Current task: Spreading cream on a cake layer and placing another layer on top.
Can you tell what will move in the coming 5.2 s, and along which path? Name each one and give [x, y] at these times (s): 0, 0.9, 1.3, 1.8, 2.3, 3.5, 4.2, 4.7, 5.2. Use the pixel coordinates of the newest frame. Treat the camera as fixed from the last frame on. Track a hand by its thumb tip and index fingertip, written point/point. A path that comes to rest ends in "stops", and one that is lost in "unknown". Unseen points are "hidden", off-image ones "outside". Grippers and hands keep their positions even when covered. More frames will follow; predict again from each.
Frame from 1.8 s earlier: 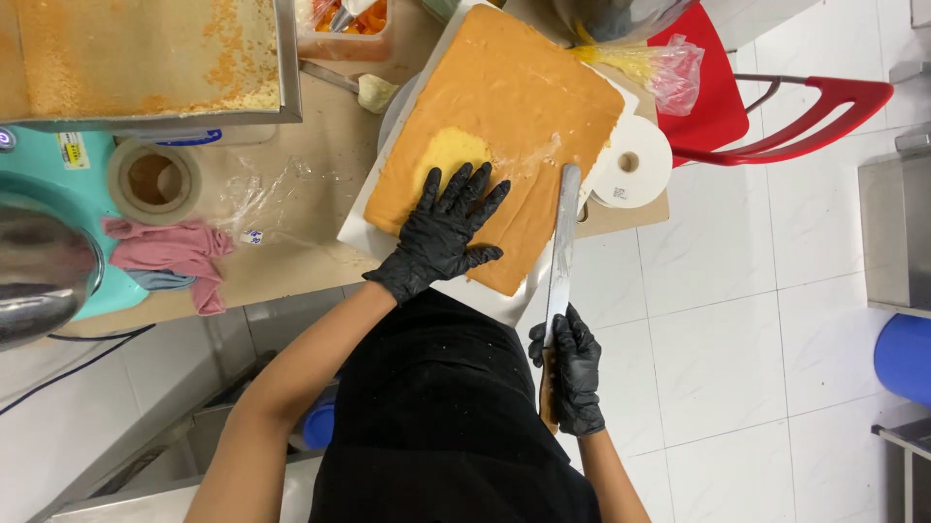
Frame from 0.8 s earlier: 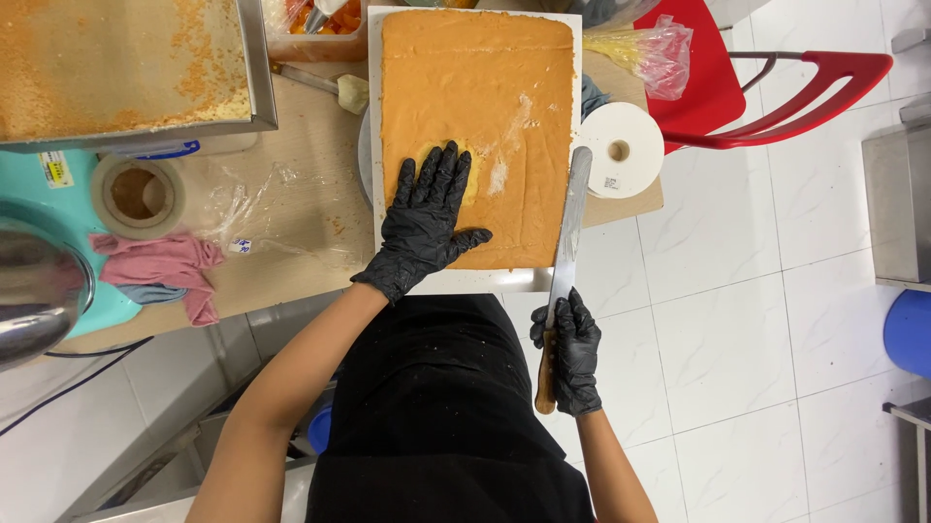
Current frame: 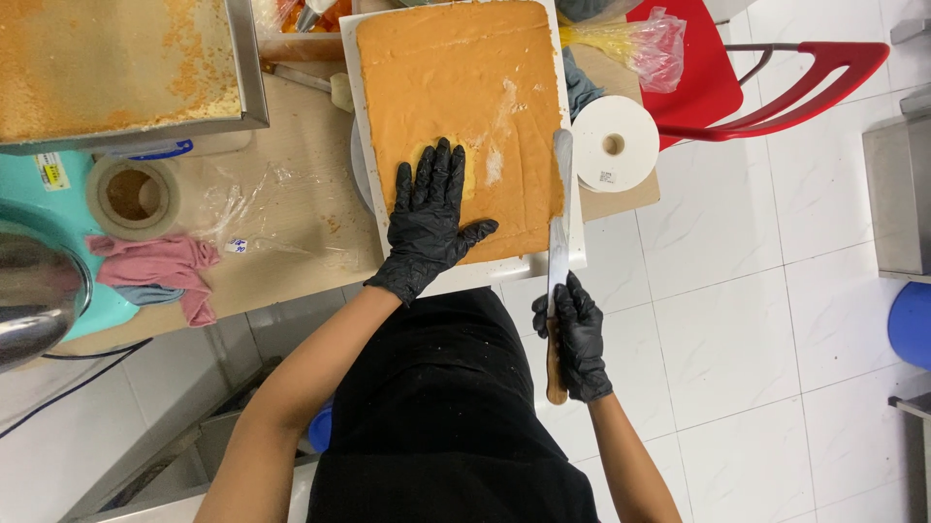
rectangular sponge cake on white board: [463, 134] [452, 135] [448, 136] [447, 132] [443, 122] [442, 115] [444, 121] [443, 125] [439, 134]
long knife with wooden handle: [559, 267] [547, 267] [537, 264] [539, 258] [537, 269] [528, 269] [527, 259] [521, 263] [513, 277]
left hand: [495, 227]/[457, 153] [501, 217]/[452, 151] [503, 213]/[450, 151] [501, 226]/[457, 155] [502, 220]/[476, 151] [462, 184]/[427, 112] [477, 180]/[427, 123] [469, 177]/[417, 120] [443, 174]/[407, 118]
right hand: [561, 287]/[554, 267] [550, 287]/[541, 266] [540, 286]/[534, 265] [539, 275]/[533, 254] [538, 292]/[533, 271] [529, 298]/[518, 287] [526, 284]/[514, 272] [522, 288]/[509, 275] [513, 301]/[503, 288]

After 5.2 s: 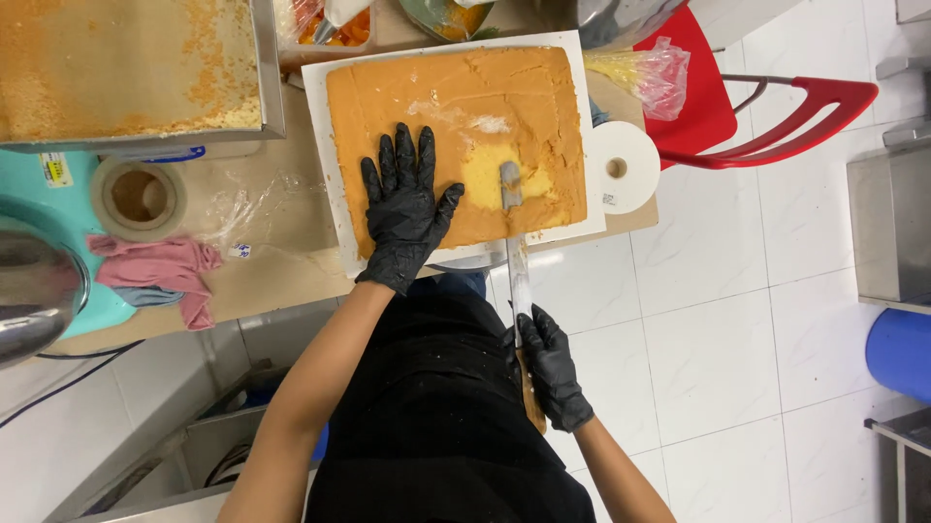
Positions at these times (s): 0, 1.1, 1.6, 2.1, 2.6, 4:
long knife with wooden handle: [521, 293] [506, 285] [505, 282] [506, 282] [515, 283] [514, 286]
left hand: [458, 188]/[425, 132] [458, 216]/[439, 153] [473, 218]/[436, 160] [489, 237]/[451, 179] [484, 246]/[459, 179] [504, 262]/[472, 197]

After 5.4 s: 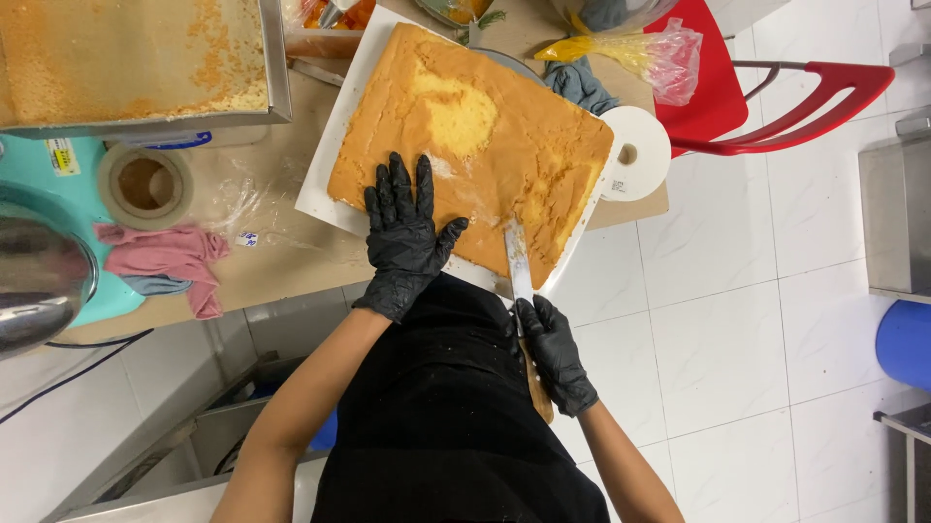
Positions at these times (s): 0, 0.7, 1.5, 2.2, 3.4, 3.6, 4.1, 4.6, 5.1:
rectangular sponge cake on white board: [470, 155] [478, 160] [481, 165] [486, 159] [496, 146] [497, 145] [496, 142] [484, 146] [491, 151]
long knife with wooden handle: [521, 280] [527, 289] [529, 299] [517, 281] [516, 305] [503, 282] [560, 203] [520, 211] [586, 211]
left hand: [465, 220]/[421, 160] [459, 228]/[416, 159] [478, 269]/[441, 198] [485, 277]/[455, 207] [471, 263]/[441, 196] [451, 241]/[414, 181] [450, 220]/[420, 170] [433, 180]/[412, 126] [483, 147]/[448, 73]
right hand: [520, 301]/[509, 314] [528, 317]/[520, 330] [526, 320]/[519, 330] [514, 297]/[510, 313] [519, 326]/[512, 343] [506, 299]/[504, 319] [586, 225]/[575, 228] [545, 229]/[528, 233] [568, 257]/[581, 225]

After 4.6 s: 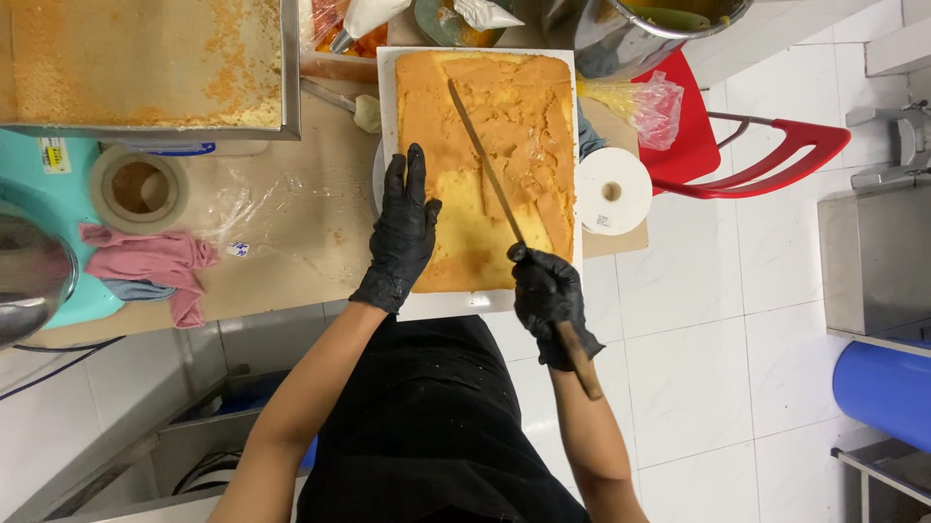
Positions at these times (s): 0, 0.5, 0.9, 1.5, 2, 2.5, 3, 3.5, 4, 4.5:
rectangular sponge cake on white board: [484, 171] [490, 176] [491, 176] [491, 176] [491, 176] [491, 176] [489, 178] [485, 173] [485, 173] [485, 191]
long knife with wooden handle: [518, 235] [579, 237] [529, 254] [502, 272] [403, 197] [593, 189] [567, 204] [509, 268] [424, 273] [573, 269]
large clump of brown cake crust trimmings: [509, 167] [516, 168] [498, 161] [502, 161] [296, 48] [182, 49] stops
small clump of brown cake crust trimmings: hidden hidden hidden hidden hidden hidden hidden [469, 158] [323, 135] [118, 104]
left hand: [433, 201]/[417, 149] [484, 173]/[455, 103] [512, 204]/[484, 124] [529, 184]/[499, 136] [258, 29]/outside outside [526, 110]/[519, 57] [478, 162]/[478, 140] [151, 57]/[87, 18] [464, 219]/[443, 170]
right hand: [540, 253]/[525, 256] [560, 280]/[573, 251] [523, 299]/[533, 263] [493, 310]/[490, 293] [422, 250]/[410, 215] [582, 220]/[589, 189] [557, 240]/[566, 211] [511, 299]/[501, 292] [425, 301]/[409, 262] [576, 305]/[564, 282]

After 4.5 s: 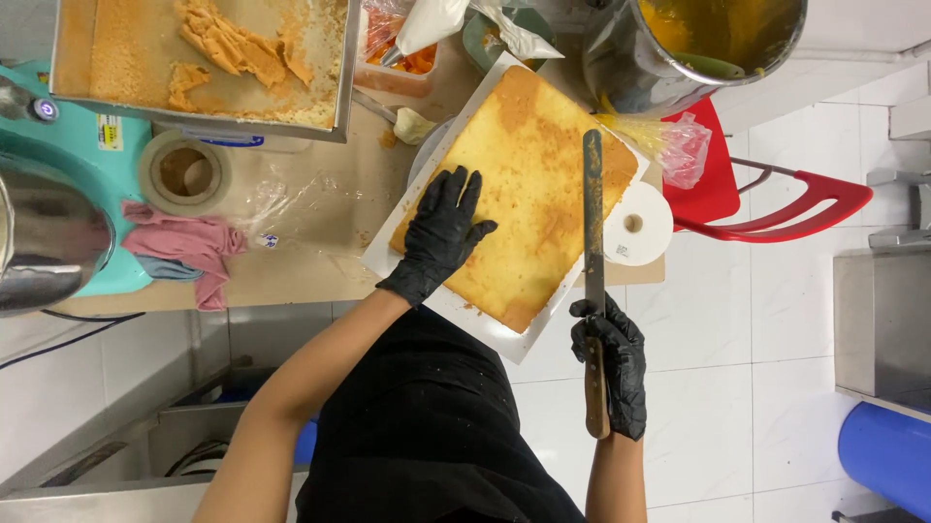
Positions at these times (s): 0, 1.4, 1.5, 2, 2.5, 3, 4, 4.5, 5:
long knife with wooden handle: [594, 282] [463, 265] [448, 269] [355, 274] [349, 220] [364, 215] [354, 175] stops
roll of clear plastic cake-collar film: [183, 173] [183, 173] [183, 173] [183, 173] [183, 173] [183, 173] [183, 173] [191, 185] [190, 226]
left hand: [490, 225]/[475, 176] [358, 195]/[349, 172] [361, 227]/[363, 214] [309, 293]/[346, 289] [356, 274]/[364, 277] [373, 276]/[371, 276] [249, 215]/[225, 181] [229, 234]/[218, 195] [245, 278]/[230, 244]
right hand: [594, 317]/[583, 294] [485, 292]/[468, 266] [472, 291]/[465, 254] [351, 279]/[346, 261] [339, 333]/[331, 288] [387, 371]/[376, 332] [462, 367]/[456, 355] [356, 291]/[358, 276] [331, 292]/[350, 253]

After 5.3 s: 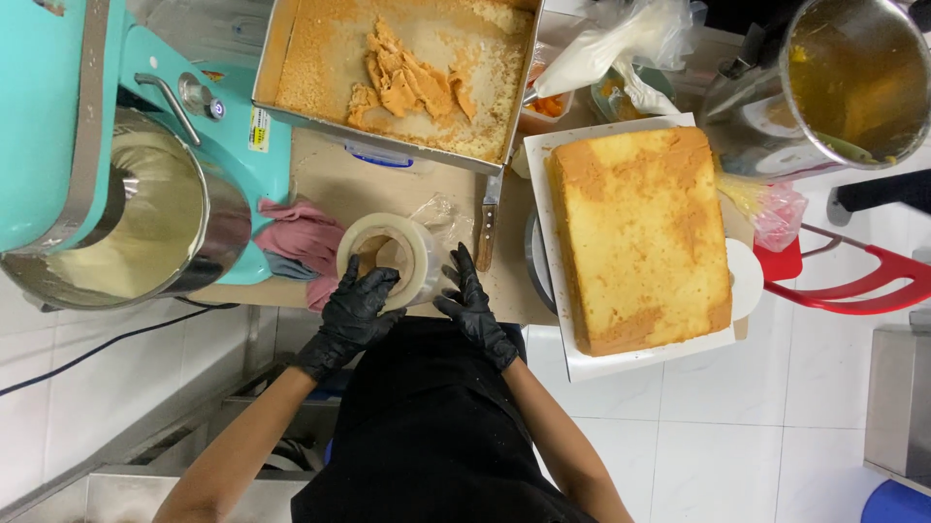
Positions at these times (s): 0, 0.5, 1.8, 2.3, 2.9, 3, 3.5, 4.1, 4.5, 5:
roll of clear plastic cake-collar film: [387, 260] [387, 276] [431, 279] [431, 279] [410, 289] [407, 297] [559, 343] stops
left hand: [402, 312]/[396, 278] [393, 328]/[399, 291] [388, 237]/[403, 213] [413, 252]/[435, 208] [176, 351]/[165, 327] [124, 396]/[99, 370] [436, 511]/[433, 518] [408, 309]/[389, 306] [617, 465]/[640, 394] [572, 408]/[584, 394]
right hand: [434, 301]/[459, 248] [443, 298]/[458, 262] [603, 418]/[600, 399] [489, 388]/[486, 377] [418, 305]/[417, 298] [406, 310]/[403, 300] [435, 262]/[419, 239] [589, 287]/[592, 272] [643, 448]/[653, 435] [727, 401]/[725, 388]

